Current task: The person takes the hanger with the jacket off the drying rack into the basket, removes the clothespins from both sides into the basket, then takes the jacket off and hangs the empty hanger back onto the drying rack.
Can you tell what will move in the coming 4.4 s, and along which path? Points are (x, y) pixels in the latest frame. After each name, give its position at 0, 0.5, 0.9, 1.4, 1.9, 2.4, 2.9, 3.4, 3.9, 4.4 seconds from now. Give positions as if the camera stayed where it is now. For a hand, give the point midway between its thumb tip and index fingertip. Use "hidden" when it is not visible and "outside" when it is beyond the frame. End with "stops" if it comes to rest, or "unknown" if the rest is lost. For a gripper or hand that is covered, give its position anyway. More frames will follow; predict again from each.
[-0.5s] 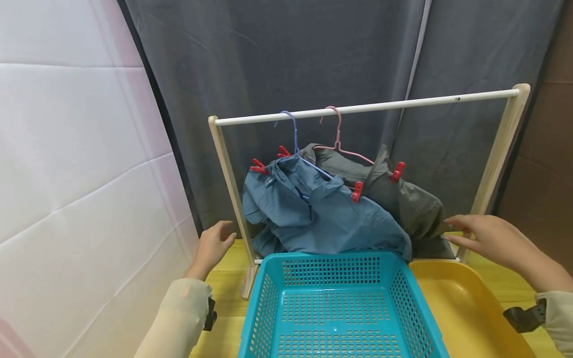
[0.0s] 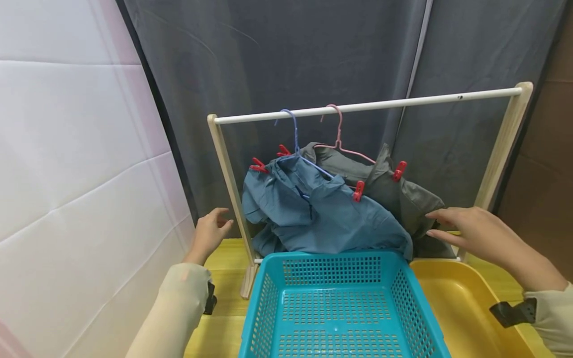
blue jacket: (321, 213) (321, 213) (321, 213) (321, 213) (321, 210) (323, 209) (323, 209) (321, 205) (325, 202) (335, 201)
blue wire hanger: (297, 154) (297, 154) (297, 154) (297, 154) (298, 152) (300, 152) (299, 153) (299, 141) (306, 135) (319, 128)
red clothespin: (359, 191) (359, 191) (359, 191) (359, 191) (360, 191) (363, 187) (364, 184) (369, 176) (381, 172) (401, 169)
red clothespin: (259, 166) (259, 166) (259, 166) (259, 166) (259, 165) (259, 165) (255, 168) (248, 158) (250, 153) (258, 148)
right hand: (414, 227) (402, 222) (391, 219) (377, 215) (365, 210) (367, 202) (368, 194) (372, 186) (387, 182) (405, 179)

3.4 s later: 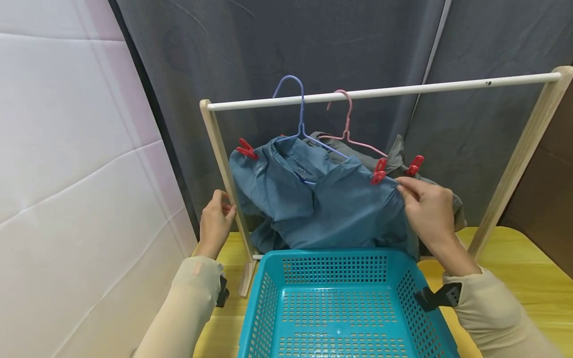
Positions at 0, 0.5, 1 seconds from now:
blue jacket: (325, 202) (330, 199) (341, 198)
blue wire hanger: (302, 132) (310, 125) (325, 117)
red clothespin: (380, 172) (395, 167) (418, 164)
red clothespin: (246, 149) (248, 145) (256, 138)
right hand: (384, 184) (401, 179) (424, 176)

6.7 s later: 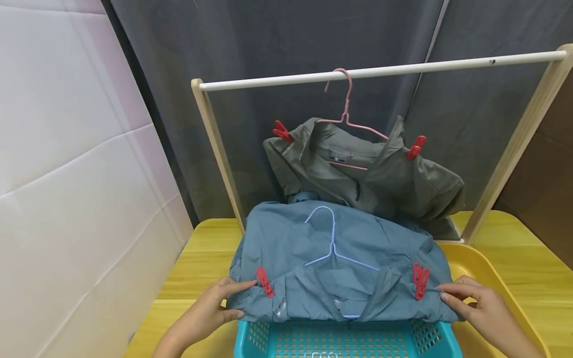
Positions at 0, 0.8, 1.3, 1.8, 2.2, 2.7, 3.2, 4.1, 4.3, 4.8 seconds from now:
red clothespin: (421, 281) (420, 283) (420, 283) (418, 283) (419, 284) (416, 282) (415, 273) (416, 262) (422, 261) (444, 258)
right hand: (423, 289) (424, 281) (413, 266) (402, 270) (403, 272) (402, 270) (400, 262) (405, 251) (413, 251) (436, 250)

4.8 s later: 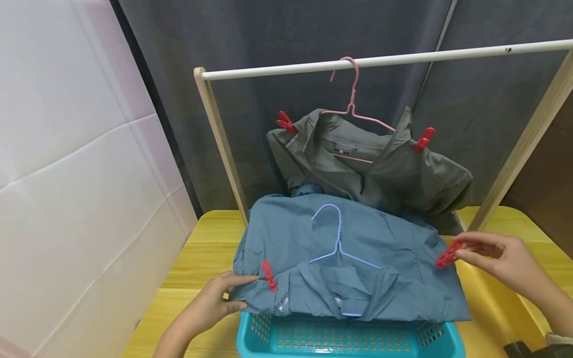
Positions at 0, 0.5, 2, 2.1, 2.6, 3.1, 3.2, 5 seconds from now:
red clothespin: (449, 255) (466, 250) (471, 258) (470, 257) (463, 264) (462, 274) (463, 279) hidden
right hand: (441, 247) (459, 242) (463, 250) (463, 251) (451, 257) (448, 269) (446, 273) (443, 282)

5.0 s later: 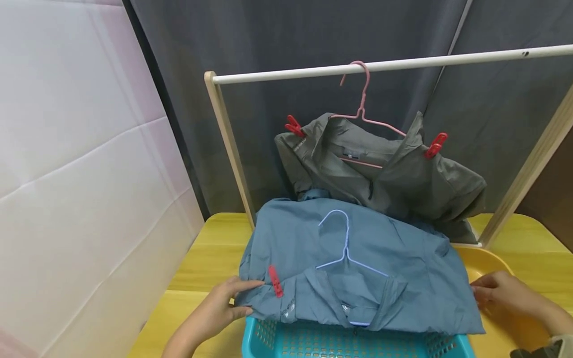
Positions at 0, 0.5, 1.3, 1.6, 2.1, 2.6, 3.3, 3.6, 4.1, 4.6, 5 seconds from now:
right hand: (454, 291) (465, 280) (457, 263) (445, 257) (416, 245) (378, 240) (329, 247) (311, 253) (281, 260) (267, 265) (261, 268)

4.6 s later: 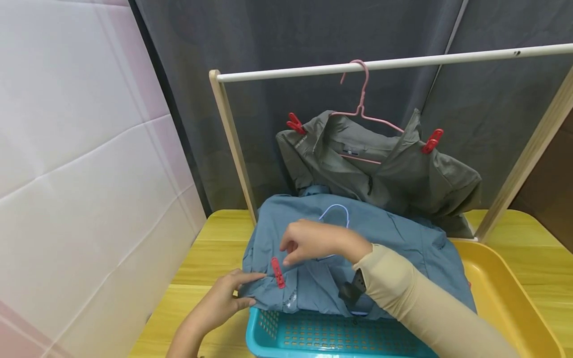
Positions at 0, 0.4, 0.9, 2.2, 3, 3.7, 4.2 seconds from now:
red clothespin: (278, 273) (278, 273) (278, 274) (278, 273) (278, 260) (294, 251) (311, 243)
right hand: (270, 258) (265, 261) (261, 266) (262, 268) (264, 258) (280, 242) (298, 236)

